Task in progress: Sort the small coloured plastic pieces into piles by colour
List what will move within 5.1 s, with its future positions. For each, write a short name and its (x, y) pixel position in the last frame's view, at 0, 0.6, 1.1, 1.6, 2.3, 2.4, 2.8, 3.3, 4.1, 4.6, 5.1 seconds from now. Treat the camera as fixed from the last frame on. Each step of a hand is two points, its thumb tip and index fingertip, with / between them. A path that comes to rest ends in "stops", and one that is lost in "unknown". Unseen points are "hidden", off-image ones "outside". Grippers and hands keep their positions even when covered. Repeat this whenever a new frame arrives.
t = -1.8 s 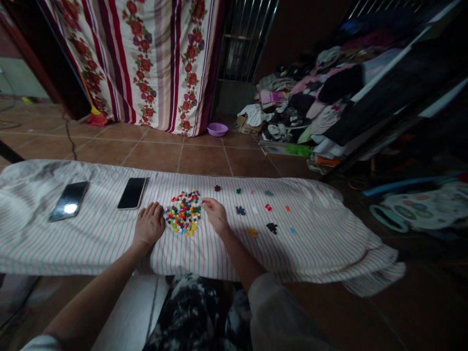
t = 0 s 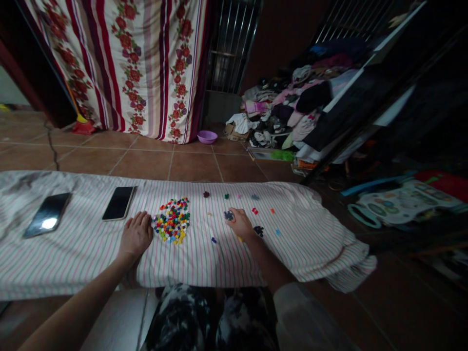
small black plastic piece: hidden hidden hidden hidden hidden hidden hidden hidden (180, 224) (235, 231) (262, 235)
right hand: (230, 221)/(228, 210) (226, 218)/(224, 213) (232, 215)/(226, 211) (231, 217)/(224, 212) (182, 224)/(176, 225) (181, 223)/(175, 224) (175, 225)/(171, 225) (172, 226)/(169, 229) (182, 227)/(177, 225) (237, 234)/(234, 228) (263, 238)/(261, 235)

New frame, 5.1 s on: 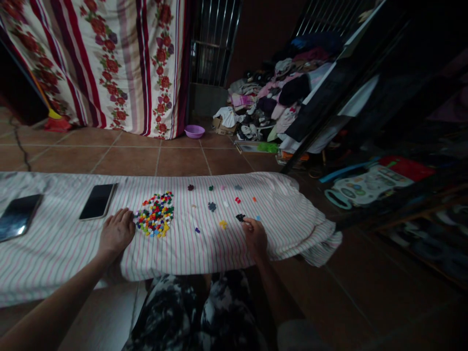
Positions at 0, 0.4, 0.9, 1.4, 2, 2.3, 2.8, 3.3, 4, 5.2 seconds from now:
right hand: (244, 224)/(243, 221) (244, 225)/(241, 221) (241, 222)/(244, 215) (239, 220)/(240, 215) (240, 217)/(242, 211) (203, 217)/(199, 216) (157, 219)/(152, 222) (154, 218)/(152, 221) (153, 216)/(152, 218) (173, 217)/(168, 216)

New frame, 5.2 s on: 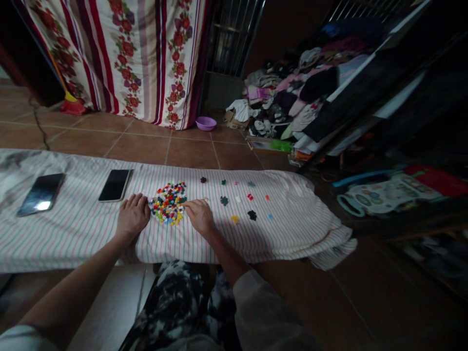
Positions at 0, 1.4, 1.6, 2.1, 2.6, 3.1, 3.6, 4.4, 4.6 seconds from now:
small red plastic piece: (184, 205) (231, 204) (244, 205) (255, 208) (254, 198) (255, 190) (255, 190) (253, 190) hidden
right hand: (187, 207)/(181, 206) (233, 208)/(228, 205) (246, 209)/(242, 206) (258, 210)/(254, 208) (256, 202)/(253, 198) (257, 193)/(254, 190) unknown

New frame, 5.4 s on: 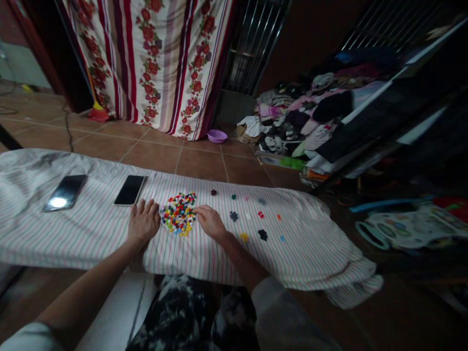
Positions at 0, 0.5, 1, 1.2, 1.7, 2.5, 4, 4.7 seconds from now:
left hand: (157, 213)/(158, 206) (158, 212)/(159, 205) (158, 212)/(159, 206) (158, 212)/(159, 206) (158, 213)/(159, 206) (158, 213)/(158, 207) (169, 222)/(174, 217) (169, 222)/(174, 217)
right hand: (199, 214)/(190, 213) (186, 212)/(181, 215) (185, 211)/(181, 211) (184, 211)/(181, 211) (186, 214)/(183, 213) (190, 219)/(187, 217) (175, 219)/(171, 218) (180, 218)/(175, 215)

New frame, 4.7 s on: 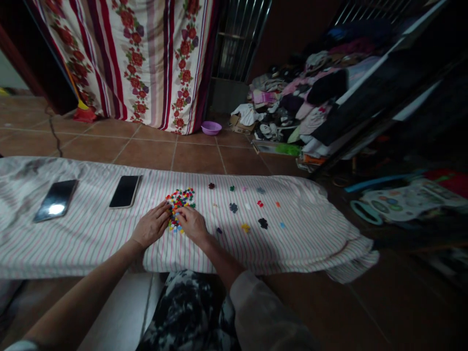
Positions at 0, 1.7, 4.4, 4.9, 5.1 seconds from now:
small light blue plastic piece: (177, 214) (226, 218) (280, 220) stops
left hand: (168, 220)/(173, 214) (161, 218)/(166, 207) (161, 221)/(165, 213) stops
right hand: (179, 215)/(174, 213) (230, 217)/(226, 216) (282, 225)/(277, 219) (290, 228)/(283, 220) (293, 229)/(286, 222)

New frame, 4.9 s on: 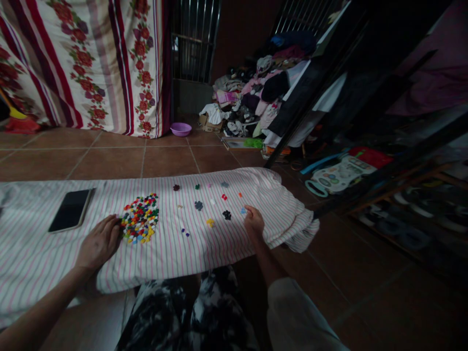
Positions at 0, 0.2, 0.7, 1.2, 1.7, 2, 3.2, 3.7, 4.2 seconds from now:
right hand: (249, 214)/(244, 208) (251, 214)/(247, 208) (237, 207)/(237, 204) (156, 233)/(149, 229) (149, 232)/(143, 227) (148, 232)/(141, 229) stops

